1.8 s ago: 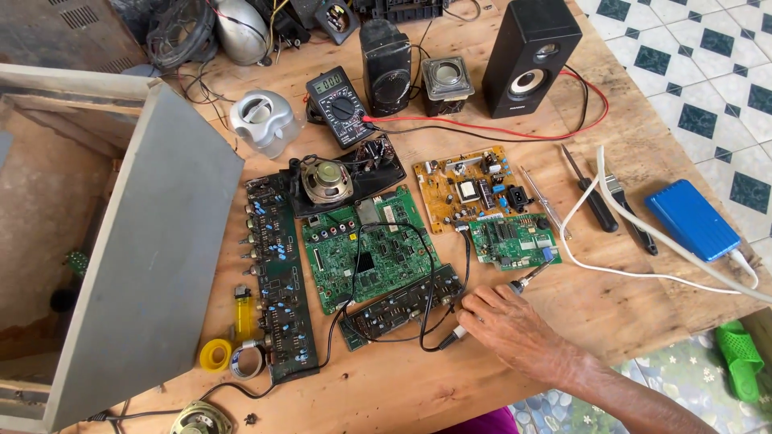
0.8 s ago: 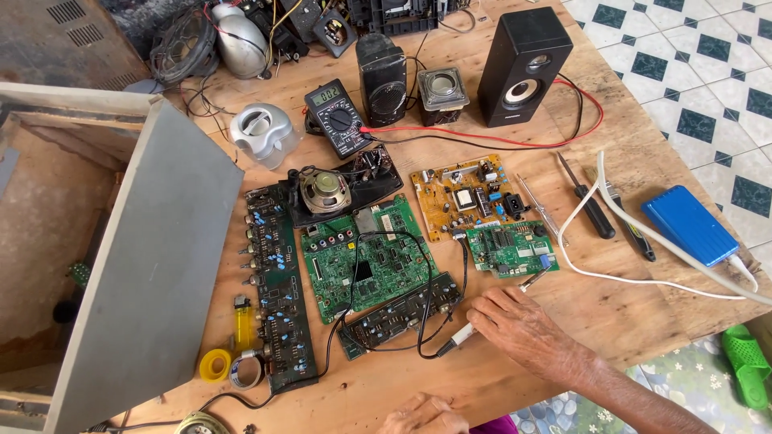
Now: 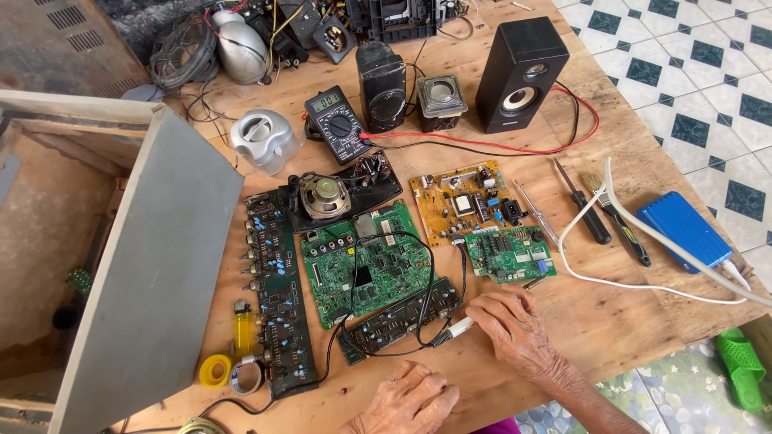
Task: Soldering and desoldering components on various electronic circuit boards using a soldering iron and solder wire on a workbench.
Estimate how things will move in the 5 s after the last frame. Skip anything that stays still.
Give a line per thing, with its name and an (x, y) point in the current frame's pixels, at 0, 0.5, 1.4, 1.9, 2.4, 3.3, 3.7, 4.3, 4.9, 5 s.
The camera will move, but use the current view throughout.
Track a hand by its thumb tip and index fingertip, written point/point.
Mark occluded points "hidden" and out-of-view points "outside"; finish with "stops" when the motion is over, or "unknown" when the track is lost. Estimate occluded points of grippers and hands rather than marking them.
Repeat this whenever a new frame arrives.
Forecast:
white and grey soldering iron with black cord: (486, 313) (493, 320) (502, 314) (497, 322) (487, 350) (503, 335) (520, 343) (537, 327) (551, 326) (556, 326)
left hand: (444, 396)/(454, 390) (426, 399)/(432, 389) (417, 394)/(424, 381) (418, 375)/(418, 366) (413, 368)/(416, 354) (387, 330)/(400, 332) (408, 323)/(406, 344) (401, 316)/(405, 322) (383, 292)/(379, 288) (361, 287)/(361, 288)
right hand: (492, 311)/(470, 308) (493, 317)/(474, 315) (502, 308)/(484, 304) (496, 319)/(478, 313) (471, 352)/(462, 349) (451, 314)/(474, 311) (501, 352)/(496, 326) (516, 339)/(522, 324) (521, 336)/(533, 321) (527, 334)/(538, 320)

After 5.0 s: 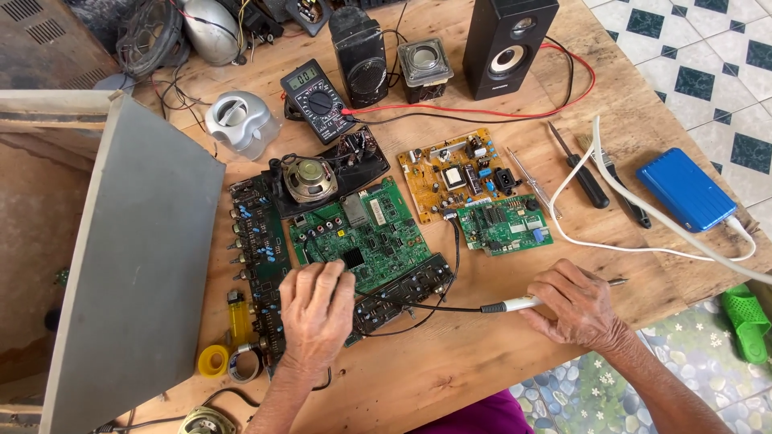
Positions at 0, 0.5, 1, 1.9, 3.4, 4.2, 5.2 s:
white and grey soldering iron with black cord: (550, 298) (574, 301) (679, 313) (649, 274) (527, 272) (518, 198) (510, 198)
black plastic panel with speaker driver and circuit: (330, 174) (330, 174) (330, 174) (330, 174) (330, 174) (331, 171) (337, 158)
left hand: (348, 272)/(347, 274) (315, 283)/(328, 282) (330, 385)/(340, 371) (438, 417)/(432, 410) (380, 384)/(370, 363) (321, 194)/(302, 146) (317, 176)/(314, 150)
right hand: (520, 308)/(532, 293) (534, 288)/(558, 286) (677, 265)/(675, 269) (599, 252)/(608, 237) (484, 243)/(495, 228) (475, 174)/(489, 158) (469, 186)/(480, 168)

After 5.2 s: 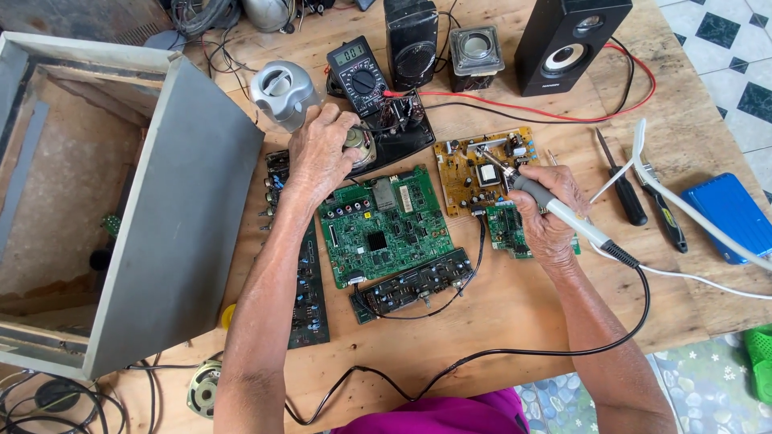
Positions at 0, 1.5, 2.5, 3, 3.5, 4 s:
white and grey soldering iron with black cord: (551, 204) (482, 128) (525, 123) (495, 132) (480, 144) (483, 146)
black plastic panel with speaker driver and circuit: (378, 139) (368, 149) (375, 147) (367, 154) stops
left hand: (355, 155)/(356, 128) (342, 176)/(333, 134) (381, 140)/(379, 137) (365, 176)/(355, 153) (253, 332)/(255, 310) (238, 341)/(247, 304)
right hand: (510, 185)/(524, 168) (452, 121)/(452, 113) (496, 111)/(500, 102) (462, 122)/(466, 111) (445, 138)/(450, 126) (449, 142)/(452, 130)

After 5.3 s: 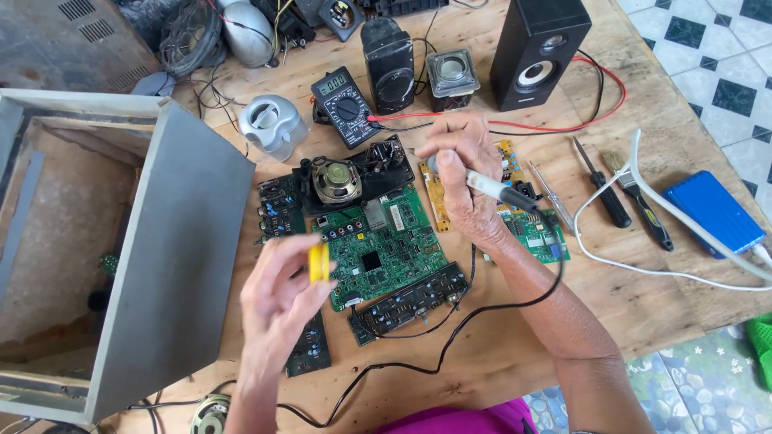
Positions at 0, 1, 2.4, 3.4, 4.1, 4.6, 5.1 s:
white and grey soldering iron with black cord: (468, 177) (418, 172) (442, 166) (497, 134) (460, 139) (464, 119) (462, 154)
yellow solder wire spool: (318, 264) (356, 224) (357, 203) (345, 190) (353, 173) (355, 172) (360, 184)
left hand: (325, 284)/(318, 243) (355, 239)/(359, 202) (343, 212)/(356, 207) (340, 198)/(344, 196) (357, 174)/(353, 176) (363, 172)/(350, 166) (368, 184)/(349, 173)
right hand: (447, 150)/(418, 156) (370, 184)/(379, 185) (395, 154)/(409, 164) (482, 109)/(459, 126) (436, 151)/(439, 137) (435, 129)/(447, 127) (438, 146)/(443, 133)

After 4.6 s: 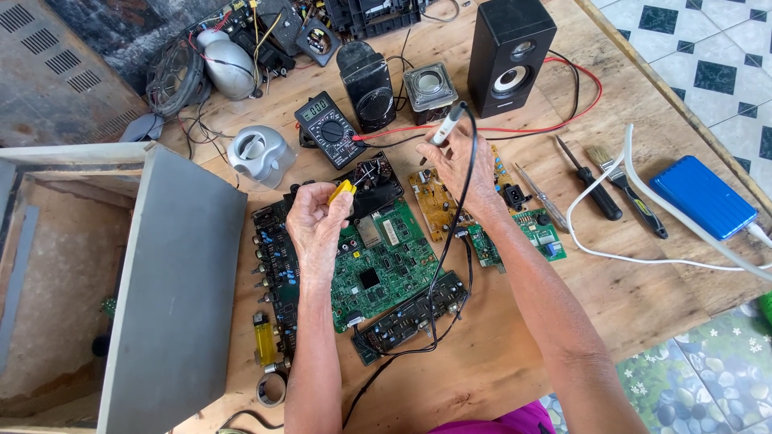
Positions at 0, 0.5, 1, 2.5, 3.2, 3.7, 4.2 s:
white and grey soldering iron with black cord: (444, 130) (445, 165) (446, 173) (450, 158) (459, 153) (451, 156) (436, 167)
yellow solder wire spool: (343, 193) (348, 204) (361, 206) (358, 206) (363, 200) (363, 201) (357, 201)
left hand: (349, 192)/(337, 187) (356, 204)/(336, 194) (376, 207)/(349, 197) (371, 207)/(345, 198) (378, 204)/(350, 192) (379, 203)/(348, 192) (372, 205)/(341, 196)
right hand: (417, 143)/(428, 139) (420, 159)/(424, 147) (420, 173)/(422, 162) (429, 156)/(427, 149) (438, 150)/(435, 146) (427, 155)/(425, 148) (411, 169)/(409, 156)

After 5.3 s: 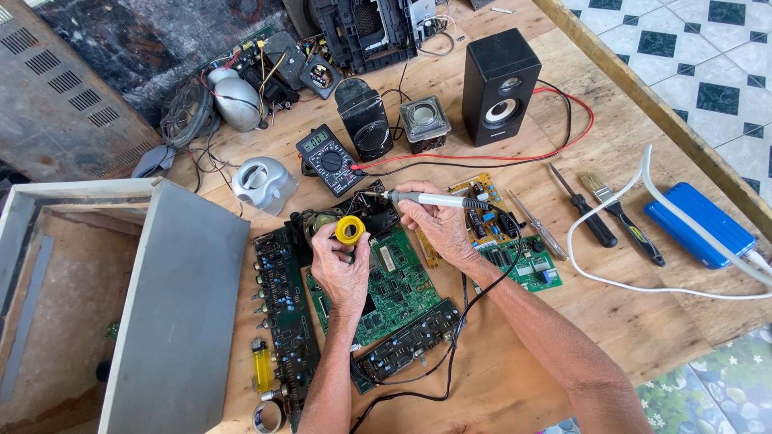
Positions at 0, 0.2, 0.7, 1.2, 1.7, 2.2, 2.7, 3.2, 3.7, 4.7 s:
white and grey soldering iron with black cord: (422, 198) (421, 198) (423, 203) (425, 201) (424, 201) (424, 201) (423, 203) (423, 201) (423, 197) (401, 192)
right hand: (401, 202)/(398, 189) (400, 202)/(397, 188) (402, 200)/(397, 192) (406, 197)/(401, 191) (405, 197)/(399, 191) (403, 199)/(399, 191) (402, 199)/(399, 192) (403, 197)/(398, 191) (399, 202)/(397, 186) (381, 195)/(383, 186)

